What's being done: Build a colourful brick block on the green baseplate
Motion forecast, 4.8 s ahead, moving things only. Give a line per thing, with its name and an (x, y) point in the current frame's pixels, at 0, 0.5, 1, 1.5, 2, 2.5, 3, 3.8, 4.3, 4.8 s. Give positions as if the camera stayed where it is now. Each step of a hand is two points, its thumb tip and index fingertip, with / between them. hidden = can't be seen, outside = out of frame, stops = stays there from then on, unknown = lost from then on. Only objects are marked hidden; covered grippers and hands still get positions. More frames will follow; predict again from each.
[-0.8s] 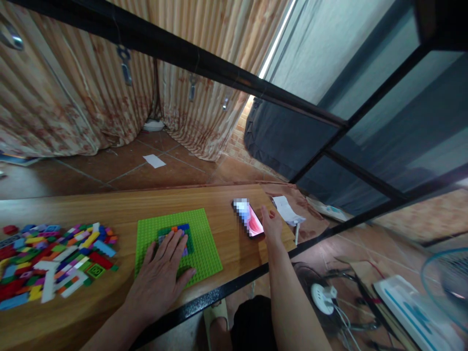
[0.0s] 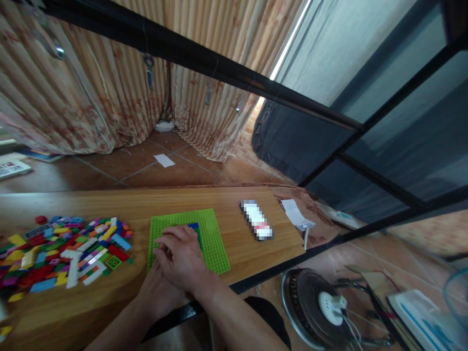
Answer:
left hand: (186, 271)/(195, 256) (188, 267)/(199, 245) (186, 271)/(193, 254) (185, 270)/(193, 253) (185, 270)/(192, 252) (185, 270)/(194, 252) (186, 269)/(194, 250) (185, 270)/(194, 252) (189, 268)/(197, 248) (170, 242)/(173, 231)
right hand: (154, 251)/(151, 245) (157, 249)/(153, 251) (157, 247)/(153, 250) (157, 247)/(154, 251) (157, 247)/(155, 251) (157, 247)/(155, 250) (157, 247)/(154, 251) (157, 247)/(154, 251) (165, 239)/(159, 242) (205, 236)/(203, 231)

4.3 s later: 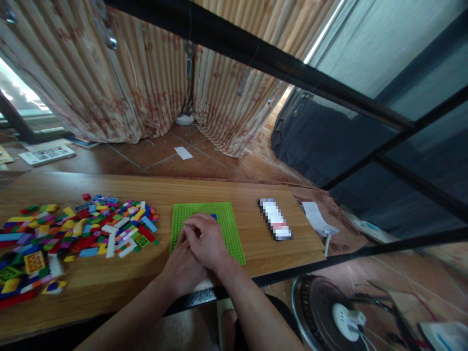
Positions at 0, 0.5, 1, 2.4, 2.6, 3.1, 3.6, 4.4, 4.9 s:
small grey-blue brick: hidden hidden hidden hidden hidden hidden (79, 208) (150, 206) (184, 229)
left hand: (206, 255)/(215, 238) (191, 229)/(194, 219) (192, 238)/(195, 221) (125, 206)/(132, 198) (76, 213)/(85, 202) (78, 214)/(89, 201) (78, 212)/(83, 202) (144, 207)/(158, 198) (176, 221)/(185, 212)
right hand: (188, 225)/(183, 228) (223, 228)/(221, 223) (221, 238)/(216, 223) (197, 229)/(201, 216) (197, 229)/(201, 216) (196, 229)/(200, 217) (196, 228)/(200, 217) (194, 228)/(199, 215) (194, 228)/(196, 214)

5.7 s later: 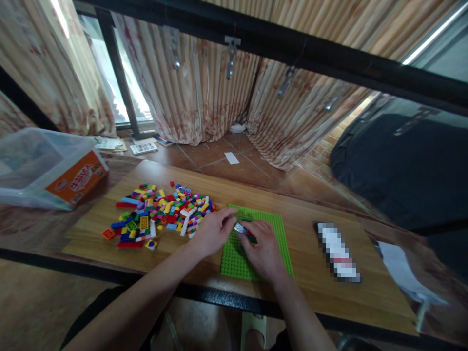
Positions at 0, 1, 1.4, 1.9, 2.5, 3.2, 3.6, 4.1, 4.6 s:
small grey-blue brick: (239, 228) (227, 236) (224, 235) (226, 235) (221, 236) (219, 238) (219, 238) stops
yellow brick: hidden hidden hidden (159, 214) (210, 227) (217, 230) (216, 230) (212, 235) (204, 242)
left hand: (234, 219)/(239, 213) (134, 224)/(134, 224) (148, 226)/(140, 227) (160, 221)/(154, 225) (213, 230)/(217, 232) (219, 229)/(225, 234) (219, 228)/(222, 235) (215, 231)/(214, 241) (208, 231)/(210, 238)
right hand: (240, 234)/(237, 227) (228, 243)/(225, 232) (226, 242)/(222, 232) (227, 242)/(224, 230) (222, 243)/(218, 235) (221, 244)/(217, 239) (221, 244)/(217, 239) (220, 245)/(217, 241) (220, 246)/(216, 243)

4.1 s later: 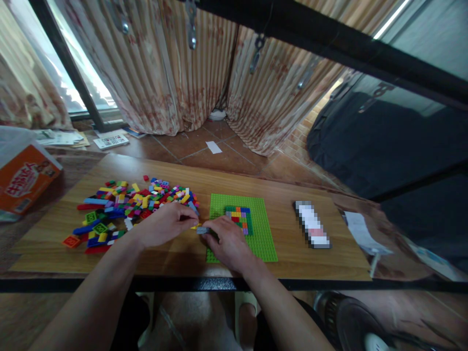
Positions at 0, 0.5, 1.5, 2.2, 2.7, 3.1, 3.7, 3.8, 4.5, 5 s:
small grey-blue brick: (203, 230) (202, 233) (201, 234) (189, 243) (191, 246) (192, 242) (189, 247) (185, 251) (194, 237) (206, 222)
yellow brick: (195, 227) (190, 237) stops
dark blue brick: hidden hidden hidden hidden hidden hidden hidden hidden (158, 242) (192, 225)
pile of loose colourful bricks: (133, 208) (133, 208) (133, 208) (133, 208) (137, 212) (141, 216) (146, 222) (139, 218) stops
left hand: (197, 223)/(197, 232) (190, 224)/(193, 231) (189, 227)/(195, 228) (106, 196)/(104, 186) unknown
right hand: (203, 235)/(200, 232) (204, 237)/(200, 235) (205, 237)/(199, 235) (194, 247)/(187, 245) (194, 248)/(189, 248) (194, 245)/(191, 246) (192, 251)/(186, 250) (188, 255)/(181, 255) (195, 241)/(190, 238) (207, 228)/(205, 223)

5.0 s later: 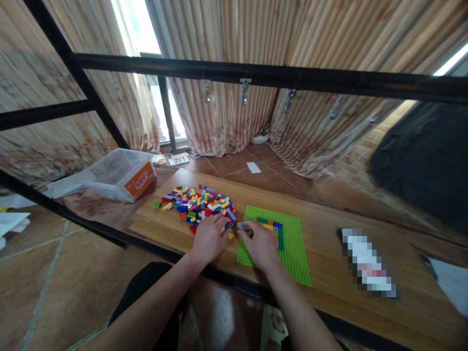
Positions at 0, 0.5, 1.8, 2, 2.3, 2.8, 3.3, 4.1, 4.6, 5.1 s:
left hand: (228, 229)/(230, 225) (208, 222)/(210, 218) (177, 211)/(178, 207) (178, 211)/(178, 206) (178, 206)/(176, 203) (225, 225)/(226, 221) (201, 211)/(206, 205) (179, 206)/(179, 201) (226, 226)/(228, 219) (192, 205)/(194, 199)

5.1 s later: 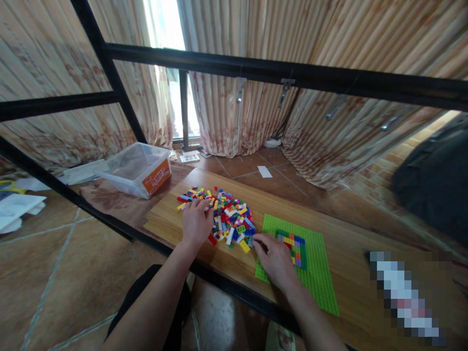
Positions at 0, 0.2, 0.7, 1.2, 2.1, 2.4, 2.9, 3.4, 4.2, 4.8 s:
yellow brick: (245, 247) (245, 247) (245, 247) (245, 247) (245, 247) (245, 247) (245, 247) (243, 244) (263, 234) (308, 226)
small red-orange brick: hidden hidden hidden (196, 215) hidden hidden (210, 208) (213, 211) (221, 215) hidden
left hand: (210, 207)/(211, 201) (194, 209)/(198, 206) (196, 222)/(199, 220) (199, 218)/(196, 220) (202, 226)/(207, 217) (206, 225)/(209, 215) (205, 216)/(211, 207) (210, 215)/(214, 212) (221, 214)/(222, 211) (269, 242)/(269, 239)
right hand: (256, 242)/(250, 241) (256, 242)/(250, 241) (255, 241)/(250, 241) (255, 241)/(250, 241) (254, 241)/(249, 241) (254, 241)/(249, 240) (254, 240)/(249, 240) (244, 249)/(244, 245) (263, 240)/(260, 231) (307, 230)/(300, 222)

